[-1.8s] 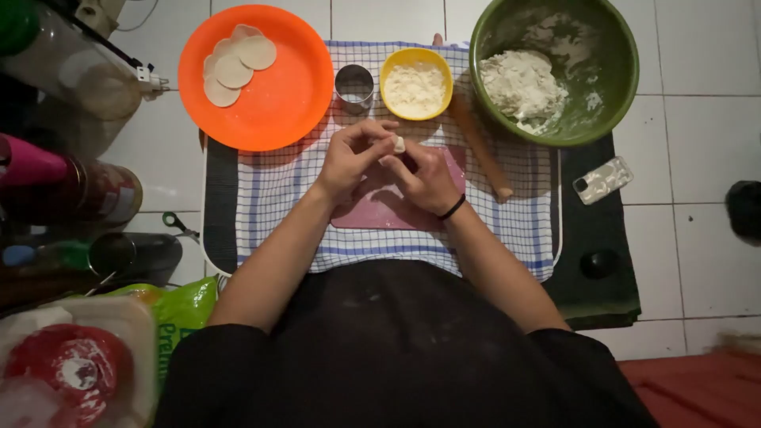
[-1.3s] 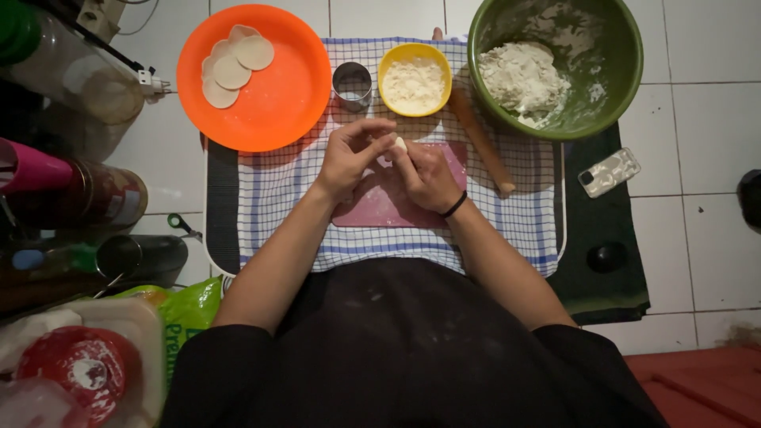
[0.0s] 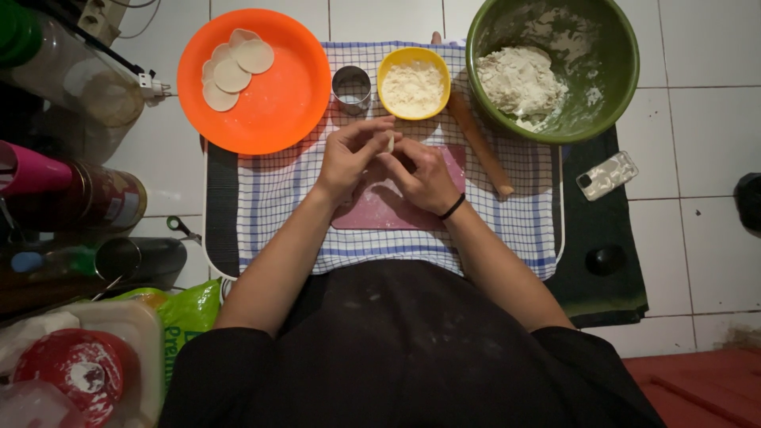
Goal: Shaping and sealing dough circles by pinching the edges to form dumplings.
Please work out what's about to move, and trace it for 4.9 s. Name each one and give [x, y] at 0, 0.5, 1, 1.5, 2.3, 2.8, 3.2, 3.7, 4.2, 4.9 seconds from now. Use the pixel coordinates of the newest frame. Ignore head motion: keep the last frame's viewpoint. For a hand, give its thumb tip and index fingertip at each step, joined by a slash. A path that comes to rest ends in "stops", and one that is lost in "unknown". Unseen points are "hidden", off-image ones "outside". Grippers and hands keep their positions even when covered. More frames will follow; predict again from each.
small piece of white dough: [390, 143] [392, 147] [387, 141] [371, 129] [393, 144] stops
left hand: [390, 134]/[393, 123] [394, 139]/[396, 125] [386, 132]/[393, 121] [373, 120]/[387, 127] [392, 137]/[409, 139] [391, 146]/[399, 137] [387, 135]/[388, 133] [390, 138]/[391, 113] [389, 139]/[392, 126] [389, 135]/[394, 118]
right hand: [384, 157]/[387, 158] [383, 153]/[388, 163] [390, 157]/[392, 159] [383, 157]/[384, 147] [389, 154]/[393, 167] [392, 153]/[393, 166] [386, 157]/[394, 172] [390, 151]/[398, 168] [387, 154]/[398, 171] [384, 156]/[392, 167]

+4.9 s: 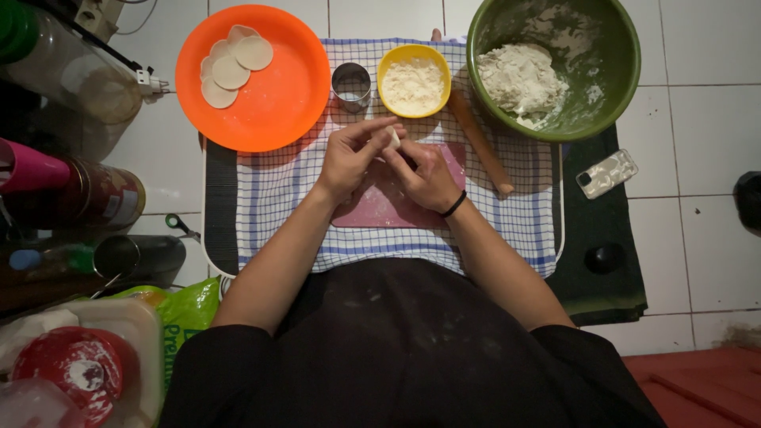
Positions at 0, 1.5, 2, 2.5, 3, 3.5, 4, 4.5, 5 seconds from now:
left hand: [390, 133]/[394, 115] [394, 139]/[400, 143] [392, 138]/[398, 144] [390, 135]/[397, 143] [392, 134]/[397, 139] [386, 132]/[392, 124] [393, 133]/[399, 116] [397, 141]/[400, 127] [394, 138]/[398, 117]
right hand: [384, 154]/[392, 165] [390, 151]/[400, 167] [387, 153]/[400, 170] [389, 150]/[402, 175] [385, 156]/[393, 166] [392, 147]/[390, 152] [390, 146]/[390, 160] [390, 152]/[389, 154] [388, 154]/[387, 149]

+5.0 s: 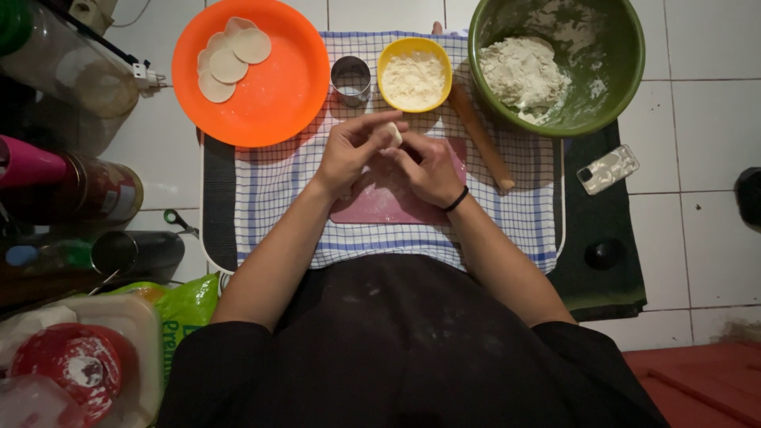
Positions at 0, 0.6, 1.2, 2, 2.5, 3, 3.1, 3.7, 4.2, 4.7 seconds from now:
small piece of white dough: [394, 136] [396, 136] [389, 133] [391, 140] [389, 129] [394, 132] [395, 126] [401, 118] [399, 128] [401, 124]
left hand: [394, 134]/[399, 113] [395, 131]/[403, 120] [391, 135]/[393, 114] [394, 142]/[395, 138] [389, 130]/[394, 133] [390, 126]/[395, 129] [392, 124]/[393, 131] [397, 114]/[400, 114] [398, 121]/[395, 123] [403, 119]/[409, 117]
right hand: [388, 150]/[388, 145] [388, 150]/[386, 147] [386, 149]/[396, 164] [389, 158]/[401, 170] [389, 146]/[400, 166] [392, 137]/[404, 161] [394, 136]/[407, 161] [393, 123]/[406, 145] [392, 135]/[410, 152] [395, 137]/[408, 155]

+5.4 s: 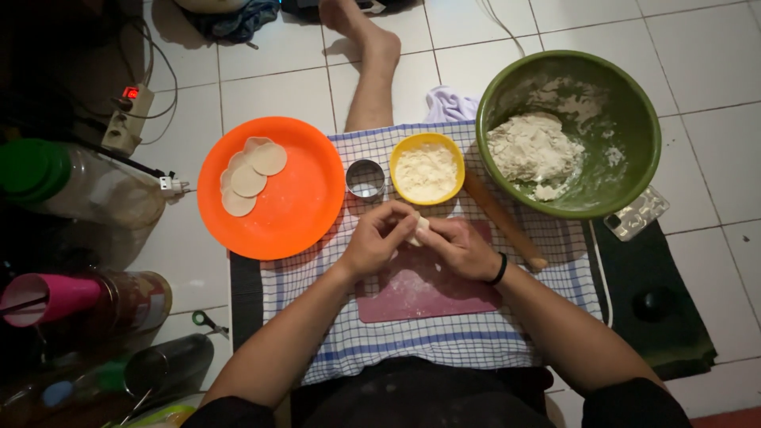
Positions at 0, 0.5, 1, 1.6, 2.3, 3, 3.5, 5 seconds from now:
left hand: [416, 220]/[420, 217] [420, 223]/[423, 223] [416, 229]/[417, 232] [420, 235]/[416, 235] [423, 235]/[424, 222] stops
right hand: [421, 233]/[430, 253] [423, 231]/[433, 252] [416, 240]/[429, 259] [412, 254]/[431, 262] [415, 246]/[426, 257] stops

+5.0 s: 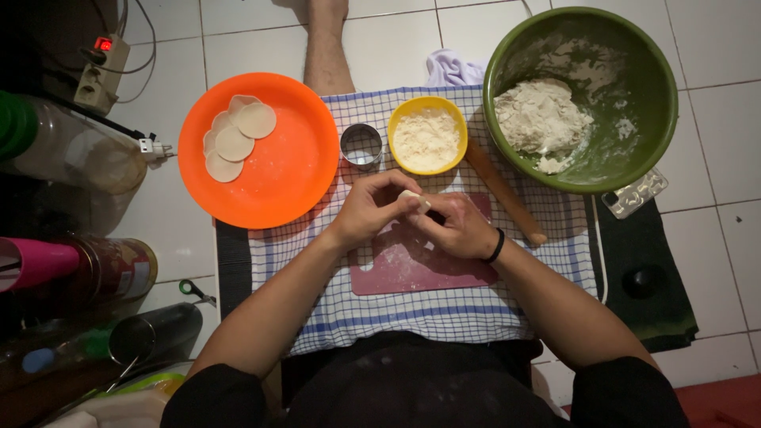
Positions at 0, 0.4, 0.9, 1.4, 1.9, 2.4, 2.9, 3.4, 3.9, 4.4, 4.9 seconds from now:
small piece of white dough: [415, 201] [414, 198] [417, 205] [414, 204] [413, 204] [410, 202] [410, 208] [398, 207] [406, 200] [405, 204] [402, 206]
left hand: [421, 205]/[421, 195] [419, 202]/[420, 190] [415, 195]/[413, 199] [418, 205]/[419, 197] [410, 193]/[410, 194] [407, 193]/[404, 199] [412, 202]/[408, 201] [396, 189]/[390, 199] [406, 190]/[407, 187] [401, 190]/[397, 197] [403, 195]/[405, 187]
right hand: [413, 218]/[422, 226] [411, 215]/[421, 226] [409, 218]/[424, 228] [410, 215]/[426, 232] [409, 214]/[425, 230] [403, 221]/[420, 232] [404, 223]/[417, 238] [393, 228]/[396, 226] [394, 215]/[411, 233] [395, 222]/[413, 237] [394, 232]/[412, 242]

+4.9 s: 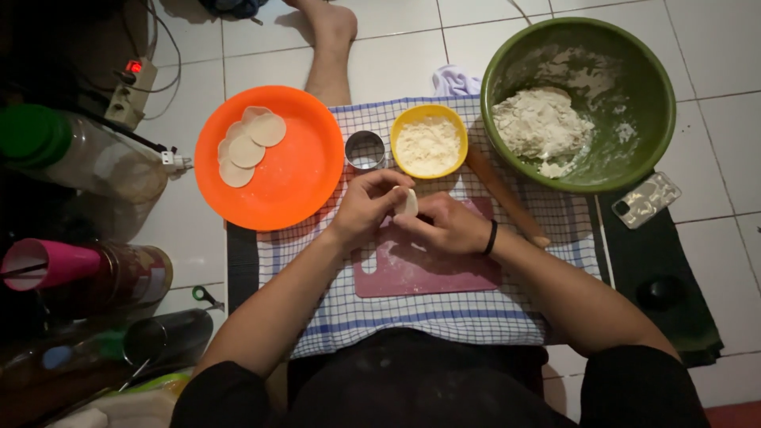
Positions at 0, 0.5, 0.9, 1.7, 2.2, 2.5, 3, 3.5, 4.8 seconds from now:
left hand: [409, 191]/[411, 184] [406, 186]/[408, 186] [407, 188]/[411, 186] [406, 191]/[405, 190] [404, 191]/[403, 192] [403, 195]/[399, 202] [404, 179]/[405, 204] [405, 184]/[403, 212] [408, 188]/[394, 227]
right hand: [400, 226]/[418, 237] [405, 213]/[414, 226] [405, 211]/[411, 224] [404, 214]/[411, 225] [401, 216]/[414, 229] [398, 214]/[419, 234] [409, 200]/[425, 226] [403, 209]/[415, 223] [414, 192]/[418, 214]

